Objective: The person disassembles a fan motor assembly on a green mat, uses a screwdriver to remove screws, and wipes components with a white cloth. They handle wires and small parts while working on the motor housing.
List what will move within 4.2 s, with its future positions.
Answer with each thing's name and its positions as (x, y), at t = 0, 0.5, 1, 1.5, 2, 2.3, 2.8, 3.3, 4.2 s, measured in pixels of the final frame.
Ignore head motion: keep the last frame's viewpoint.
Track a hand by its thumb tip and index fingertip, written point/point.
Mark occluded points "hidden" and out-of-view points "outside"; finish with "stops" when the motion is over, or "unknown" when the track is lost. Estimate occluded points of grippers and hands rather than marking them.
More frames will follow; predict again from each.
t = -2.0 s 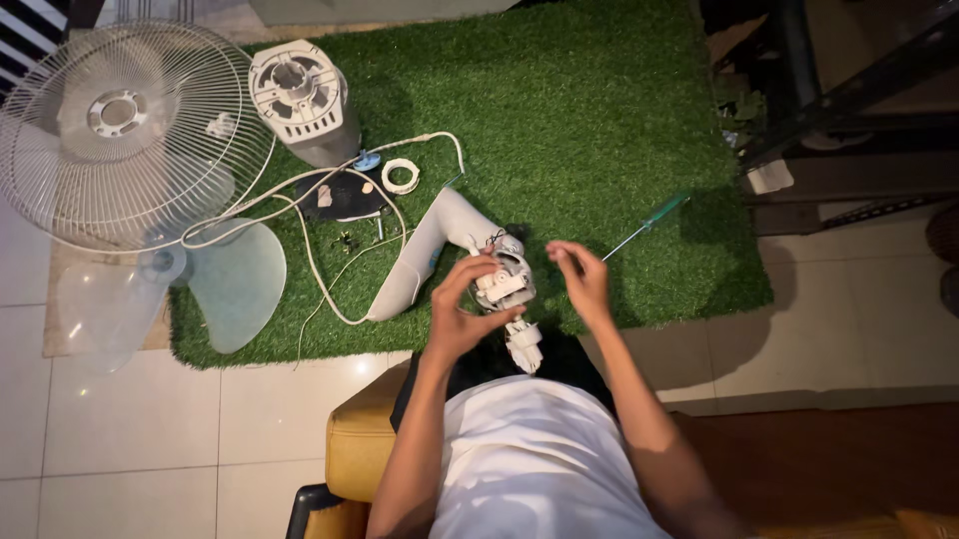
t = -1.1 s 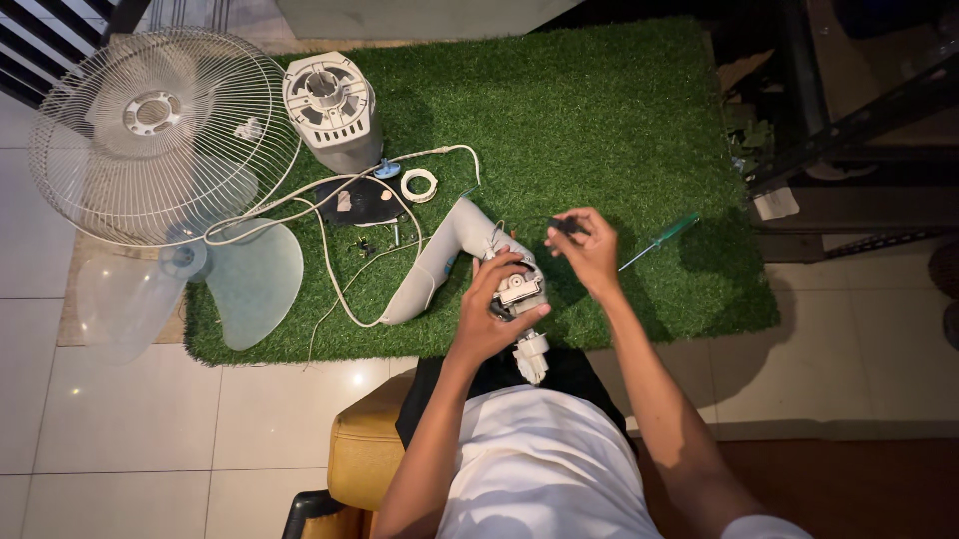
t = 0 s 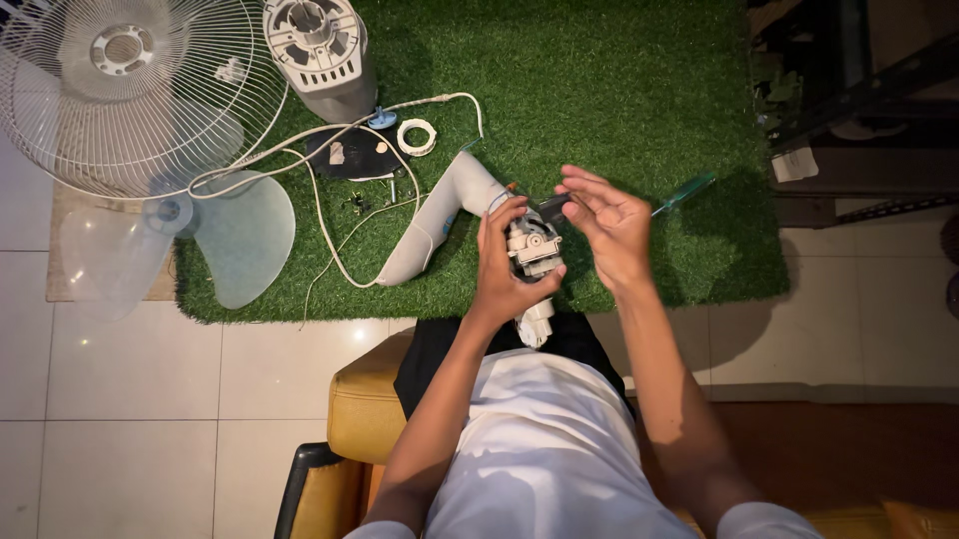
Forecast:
fan motor assembly with white gearbox: (533, 247) (524, 255) (532, 258) (531, 263) (524, 267) (533, 268) (539, 275) (542, 289) (553, 290)
small black capacitor: (554, 207) (547, 215) (549, 173) (540, 239) (539, 223) (546, 228) (551, 242) (552, 263) (561, 272)
left hand: (560, 270)/(521, 209) (552, 275)/(518, 225) (558, 278)/(531, 247) (557, 279)/(525, 249) (550, 285)/(518, 256) (560, 289)/(528, 253) (569, 305)/(539, 233) (571, 325)/(540, 253) (580, 319)/(547, 257)
right hand: (564, 211)/(568, 183) (563, 215)/(567, 201) (559, 185)/(564, 175) (550, 240)/(559, 230) (552, 224)/(551, 210) (553, 228)/(555, 212) (550, 247)/(556, 233) (559, 272)/(558, 255) (574, 280)/(572, 263)

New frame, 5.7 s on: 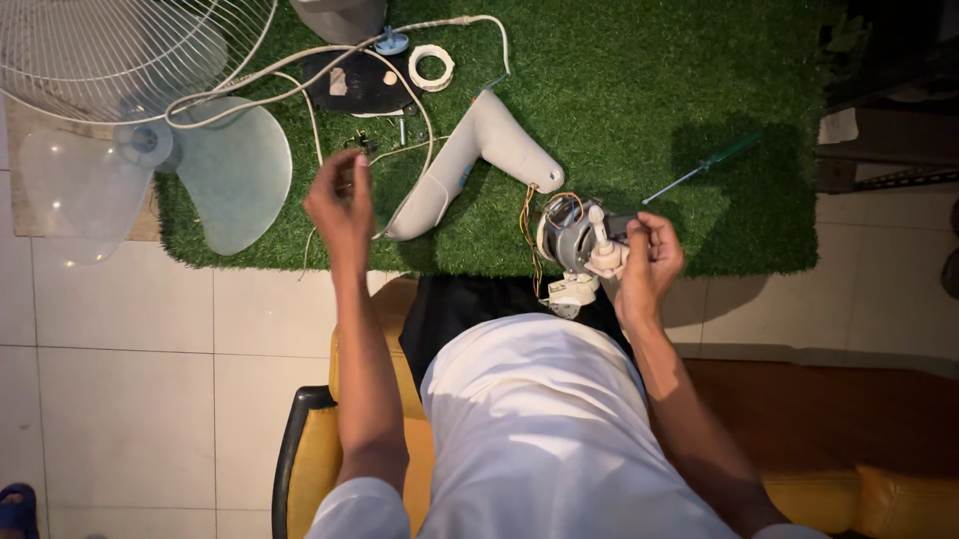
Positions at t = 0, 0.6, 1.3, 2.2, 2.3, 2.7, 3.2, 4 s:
fan motor assembly with white gearbox: (584, 241) (576, 243) (567, 242) (561, 243) stops
small black capacitor: (620, 228) (607, 226) (599, 231) (594, 232) stops
left hand: (362, 162)/(359, 155) (388, 172)/(370, 158) (392, 180)/(367, 169) (388, 186)/(377, 180) (387, 184)/(376, 178) (384, 182)/(373, 180) (376, 178)/(373, 174) (386, 174)/(366, 144)
right hand: (634, 224)/(634, 217) (621, 227)/(622, 221) (612, 228)/(614, 222) (605, 228)/(610, 221) stops

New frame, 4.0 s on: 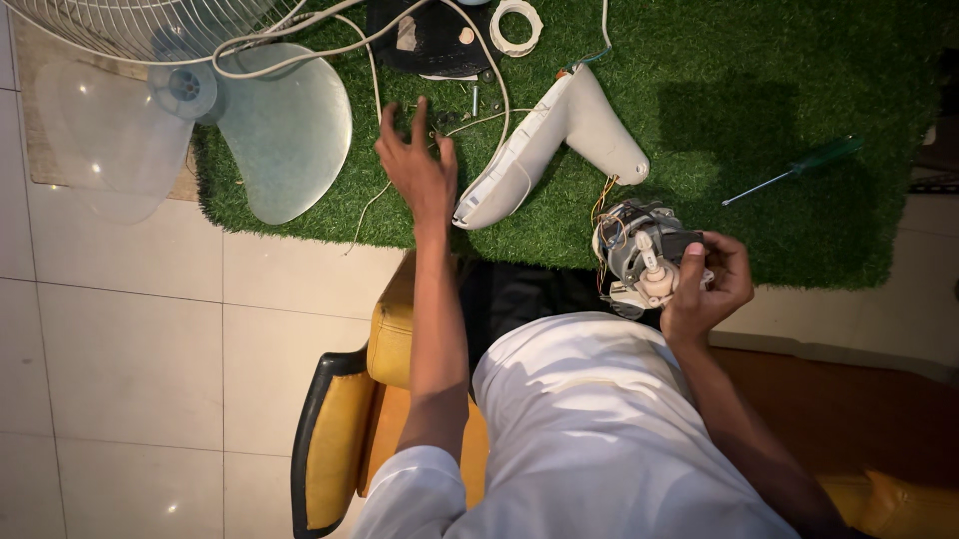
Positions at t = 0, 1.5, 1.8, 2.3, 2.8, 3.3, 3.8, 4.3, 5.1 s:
fan motor assembly with white gearbox: (641, 252) (639, 248) (637, 249) (636, 250) (635, 247) (639, 246) (665, 262) (679, 261) (678, 265)
small metal screw: hidden hidden hidden hidden (478, 110) (560, 164) (690, 255) hidden hidden
left hand: (442, 137)/(424, 100) (441, 106)/(439, 93) (448, 90)/(440, 75) (472, 110)/(473, 90) (473, 108)/(478, 105) (556, 176)/(555, 172) (675, 272)/(684, 253) (703, 268)/(720, 249) (694, 261)/(704, 253)

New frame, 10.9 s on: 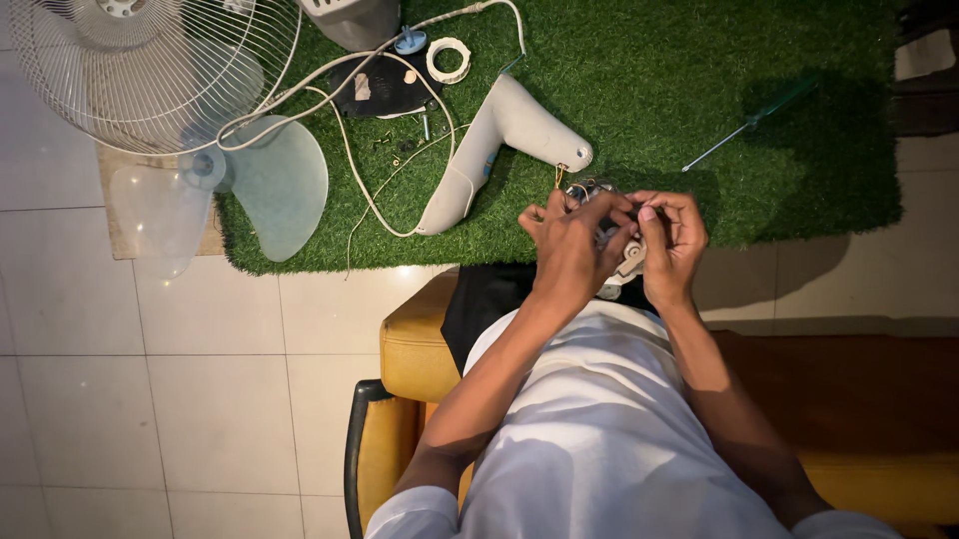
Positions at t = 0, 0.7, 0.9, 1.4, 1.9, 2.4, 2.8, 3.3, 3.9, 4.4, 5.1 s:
small black capacitor: (634, 213) (634, 212) (634, 211) (635, 210) (629, 215) (627, 213) (624, 212) (624, 210) (619, 210) stops
left hand: (634, 230)/(627, 210) (632, 231)/(620, 200) (629, 226)/(623, 198) (631, 234)/(624, 196) (626, 242)/(611, 203) (622, 248)/(617, 231) (623, 242)/(621, 228) (623, 242)/(619, 226) (620, 239)/(614, 222) (617, 243)/(615, 224) (612, 239)/(606, 226)
right hand: (645, 210)/(648, 205) (646, 210)/(651, 207) (646, 210)/(652, 207) (646, 209)/(651, 206) (641, 215)/(643, 211) (641, 213)/(642, 208) (641, 213)/(641, 205) (638, 211)/(641, 204) (632, 210)/(633, 205) stops

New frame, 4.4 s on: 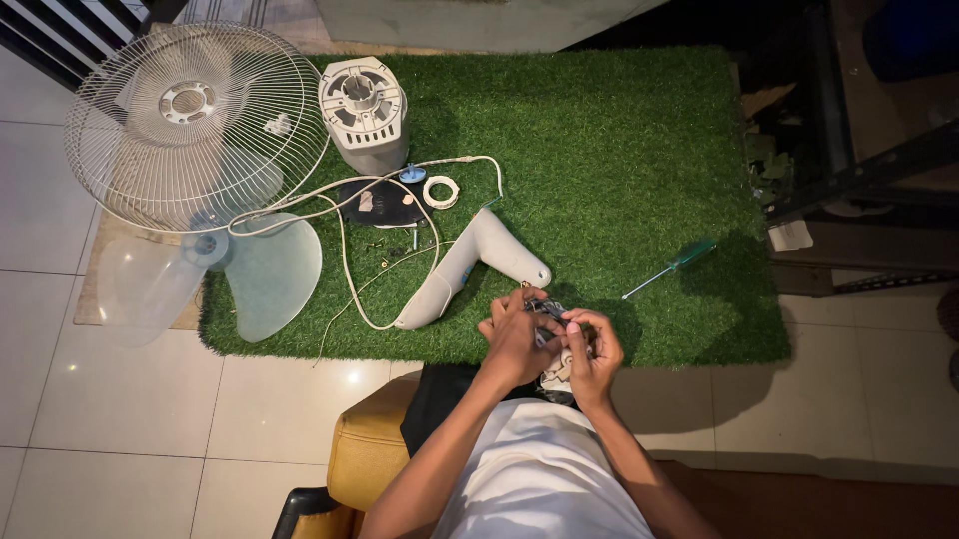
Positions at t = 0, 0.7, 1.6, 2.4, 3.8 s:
small black capacitor: (563, 323) (559, 321) (563, 320) (563, 321) (585, 333)
right hand: (572, 326)/(574, 321) (570, 325)/(571, 321) (571, 326)/(572, 321) (571, 325)/(573, 322) (608, 325)/(596, 327)

